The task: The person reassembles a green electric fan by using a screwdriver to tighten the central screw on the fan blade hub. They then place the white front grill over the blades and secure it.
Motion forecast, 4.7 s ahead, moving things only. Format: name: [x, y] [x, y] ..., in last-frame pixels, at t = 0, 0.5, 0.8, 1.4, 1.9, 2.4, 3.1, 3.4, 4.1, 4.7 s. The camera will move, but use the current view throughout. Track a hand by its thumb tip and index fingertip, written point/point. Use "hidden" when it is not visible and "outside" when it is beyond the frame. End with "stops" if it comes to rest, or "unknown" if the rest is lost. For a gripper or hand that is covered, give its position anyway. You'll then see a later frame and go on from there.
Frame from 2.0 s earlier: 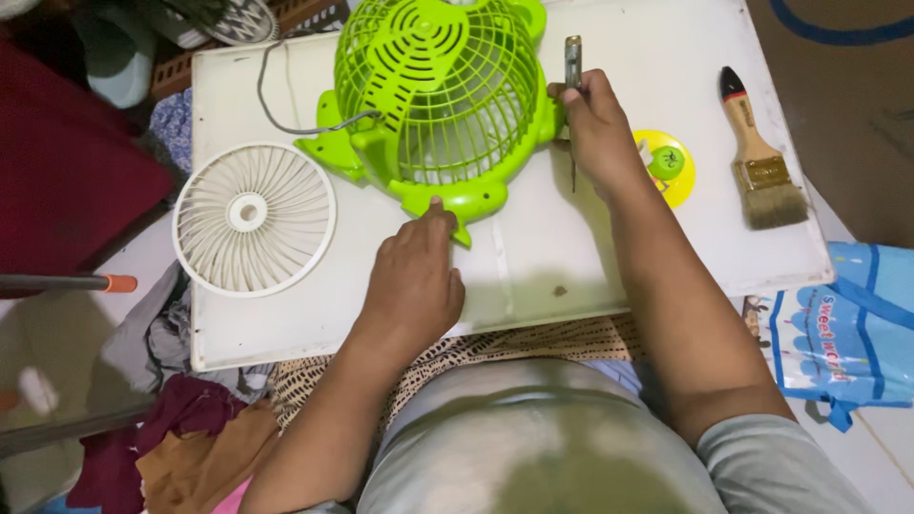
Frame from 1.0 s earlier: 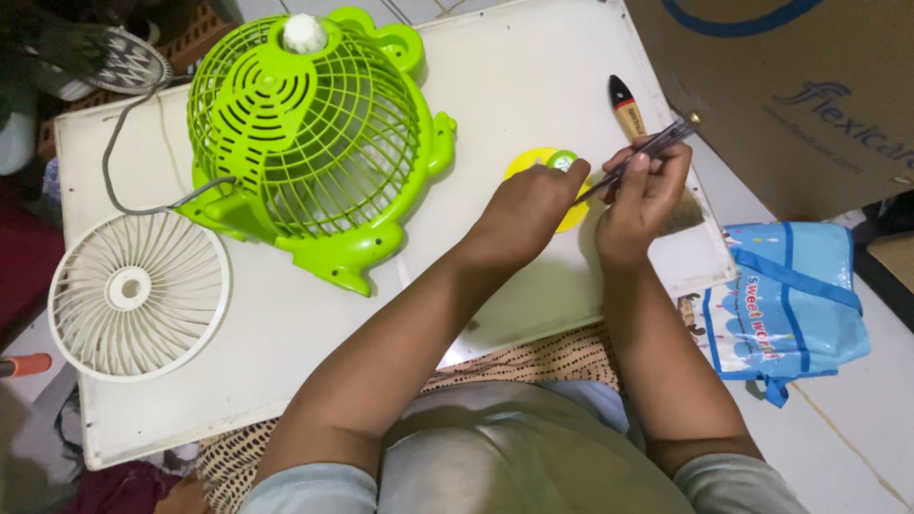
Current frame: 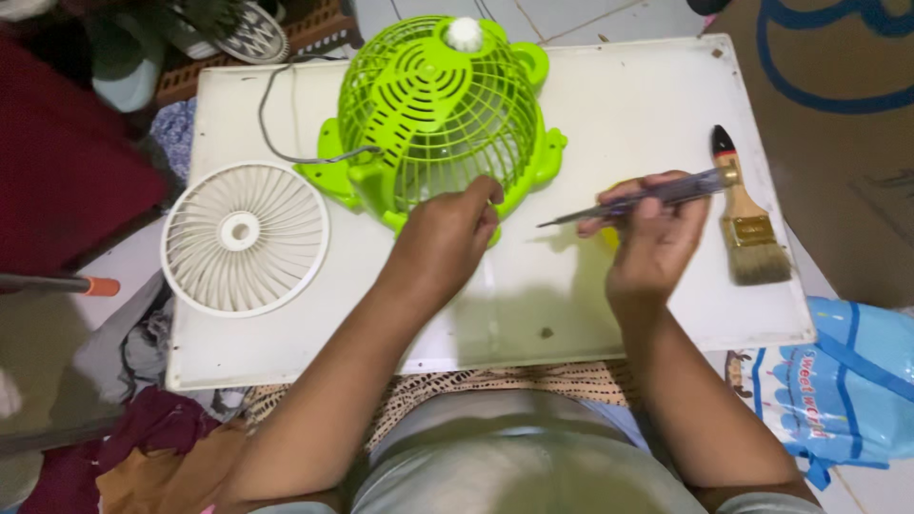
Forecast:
clear tester screwdriver with brass cap: [646, 198] [546, 207] [539, 203] [496, 209] [512, 218] [498, 205] [506, 212] [506, 209] [516, 206] [519, 218]
left hand: [496, 221]/[500, 199] [470, 228]/[481, 207] [476, 230]/[490, 203] [484, 235]/[493, 214] [486, 243]/[491, 222] [484, 239]/[471, 202] [486, 241]/[467, 187] [484, 237]/[466, 185] stops
right hand: [648, 204]/[652, 188] [536, 216]/[546, 196] [527, 212]/[537, 192] [476, 216]/[495, 193] [496, 227]/[503, 211] [493, 227]/[490, 210] [479, 222]/[498, 221] [491, 224]/[483, 202] [506, 222]/[498, 199] [491, 228]/[503, 213]

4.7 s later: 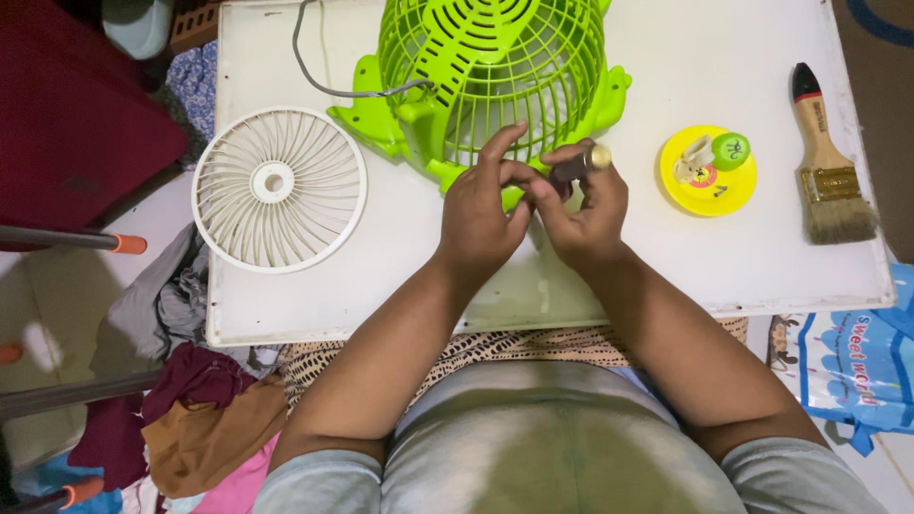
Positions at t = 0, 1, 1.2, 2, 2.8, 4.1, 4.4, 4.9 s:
clear tester screwdriver with brass cap: [573, 168] [562, 136] [550, 142] [558, 138] [569, 136] [581, 140] stops
left hand: [537, 194]/[519, 125] [539, 185]/[522, 158] [546, 190]/[527, 156] [557, 164]/[515, 72] [559, 176]/[524, 113] [570, 176]/[537, 108] [582, 167]/[552, 86] [590, 159]/[583, 62]
right hand: [541, 180]/[554, 163] [595, 124]/[574, 79] [558, 122]/[555, 102] [581, 138]/[562, 120] [567, 157]/[573, 119] [597, 160]/[595, 126] [566, 161]/[580, 117] [599, 146]/[596, 112]

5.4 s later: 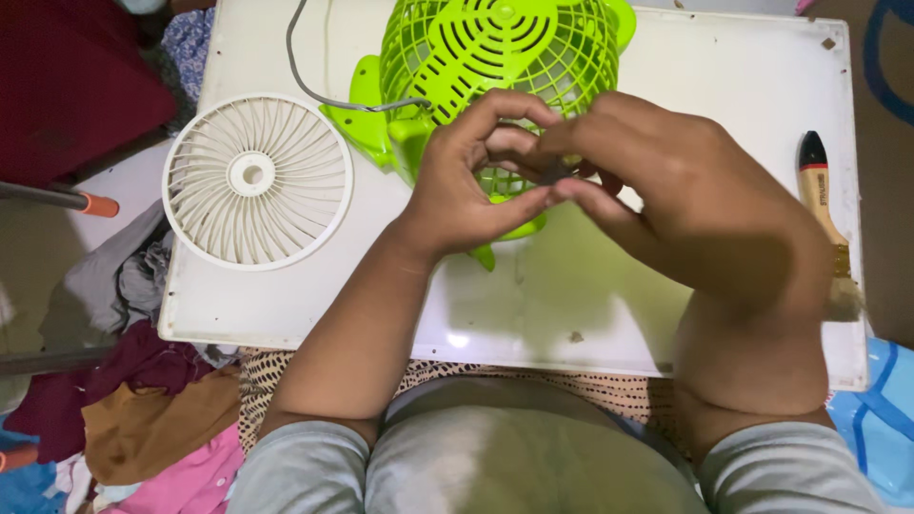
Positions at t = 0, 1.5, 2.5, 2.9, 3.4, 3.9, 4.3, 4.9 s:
left hand: [553, 197]/[547, 119] [570, 190]/[556, 111] [576, 189]/[565, 135] [587, 209]/[564, 132] [571, 193]/[553, 111] [578, 190]/[554, 84] [584, 189]/[547, 95] [558, 164]/[545, 89]
right hand: [564, 202]/[550, 152] [565, 191]/[574, 149] [584, 187]/[580, 140] [569, 189]/[585, 158] [692, 70]/[697, 73] [548, 213]/[555, 205] [534, 218]/[537, 197] [559, 198]/[553, 198]

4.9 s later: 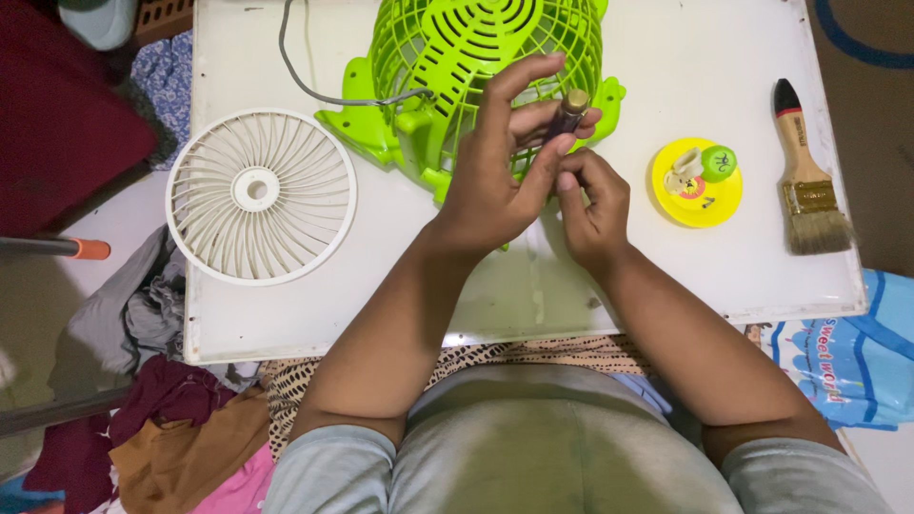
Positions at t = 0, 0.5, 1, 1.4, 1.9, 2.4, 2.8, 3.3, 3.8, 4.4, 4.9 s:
clear tester screwdriver with brass cap: [560, 131] [551, 141] [563, 135] [565, 140] [558, 141] [563, 146] [577, 163] [586, 173] [638, 132] [587, 133] [581, 128]
left hand: [565, 139]/[547, 68] [581, 148]/[530, 54] [571, 144]/[535, 60] [571, 144]/[546, 57] [579, 148]/[549, 55] [584, 155]/[549, 61] [599, 177]/[568, 78] [568, 160]/[569, 90] [472, 128]/[411, 23] [434, 150]/[380, 72] [421, 175]/[361, 123]
right hand: [562, 173]/[555, 174] [541, 190]/[543, 175] [539, 194]/[535, 185] [538, 192]/[543, 190] [540, 188]/[546, 187] [543, 195]/[540, 186] [549, 200]/[555, 203] [547, 195]/[545, 189] [605, 174]/[585, 197] [570, 176]/[551, 194] [565, 169]/[548, 185]

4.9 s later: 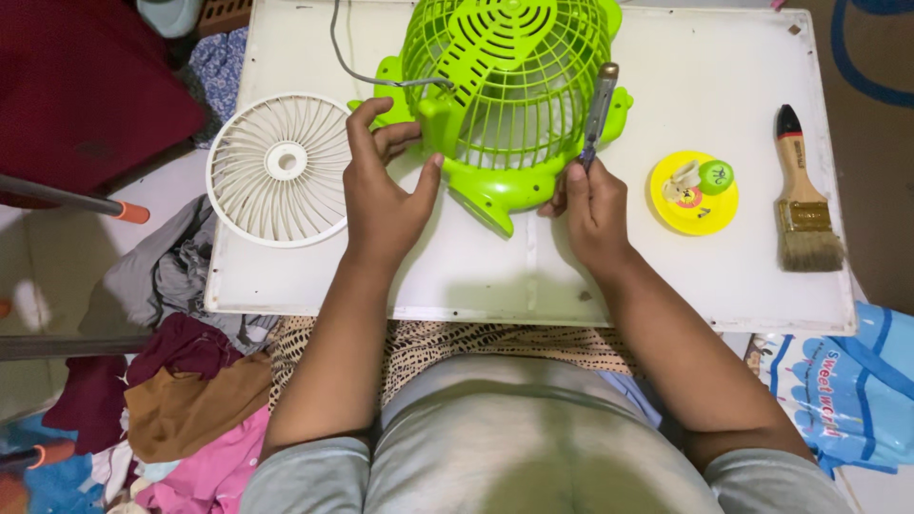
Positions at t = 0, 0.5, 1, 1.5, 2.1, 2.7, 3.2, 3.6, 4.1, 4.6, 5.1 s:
clear tester screwdriver with brass cap: [596, 128] [607, 120] [903, 158] [895, 160] [900, 163] [815, 136] [778, 145] [702, 102] [710, 147] [623, 182] [591, 183]
small white plastic nut: [681, 181] [681, 181] [681, 181] [706, 191] [733, 201] [726, 200] [720, 199] stops
left hand: [440, 157]/[389, 101] [467, 188]/[425, 136] [619, 243]/[626, 205] [728, 196]/[764, 158] [723, 187]/[768, 138] [713, 174]/[748, 130] [612, 174]/[636, 131] [561, 206]/[575, 172] [556, 223]/[572, 191] [555, 221]/[570, 166] [593, 214]/[576, 156]
right hand: [576, 166]/[558, 182] [596, 150]/[590, 159] [861, 153]/[824, 144] [834, 160]/[804, 167] [836, 163]/[806, 168] [766, 151]/[746, 160] [719, 158]/[696, 167] [652, 123]/[633, 138] [651, 161]/[634, 168] [579, 194]/[572, 197] [549, 204]/[559, 182]

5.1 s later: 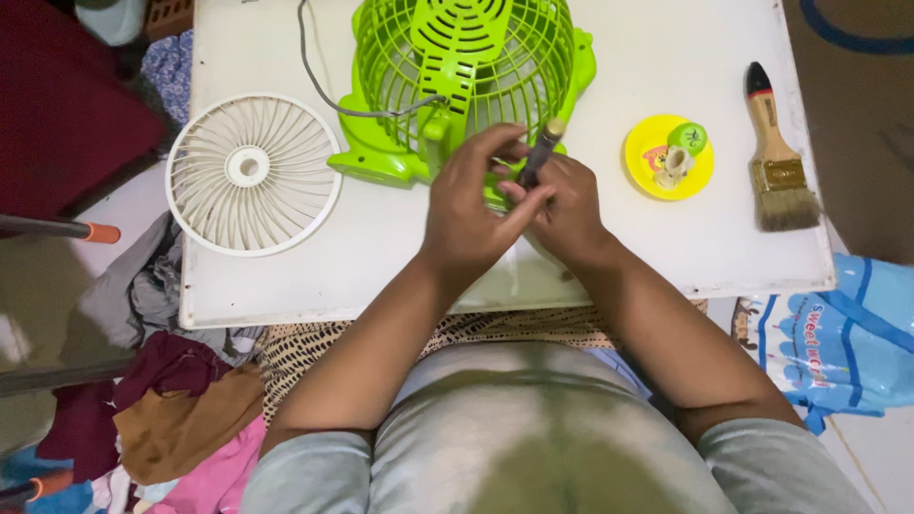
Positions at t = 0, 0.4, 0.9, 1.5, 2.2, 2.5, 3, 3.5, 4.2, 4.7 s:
clear tester screwdriver with brass cap: [537, 158] [516, 144] [532, 158] [534, 165] [549, 159] [538, 139] [546, 160] [533, 165] [539, 160] [521, 160]
left hand: [540, 190]/[512, 133] [517, 169]/[489, 122] [534, 180]/[490, 122] [535, 186]/[495, 121] [535, 186]/[494, 120] [522, 176]/[494, 121] [533, 185]/[513, 135] [536, 184]/[508, 145] [535, 183]/[527, 142] [528, 177]/[521, 121]
right hand: [502, 185]/[508, 161] [517, 193]/[511, 175] [508, 190]/[500, 157] [507, 194]/[499, 159] [511, 188]/[508, 157] [516, 187]/[510, 166] [510, 191]/[504, 171] [509, 191]/[508, 176] [508, 187]/[512, 172] [516, 187]/[517, 178]

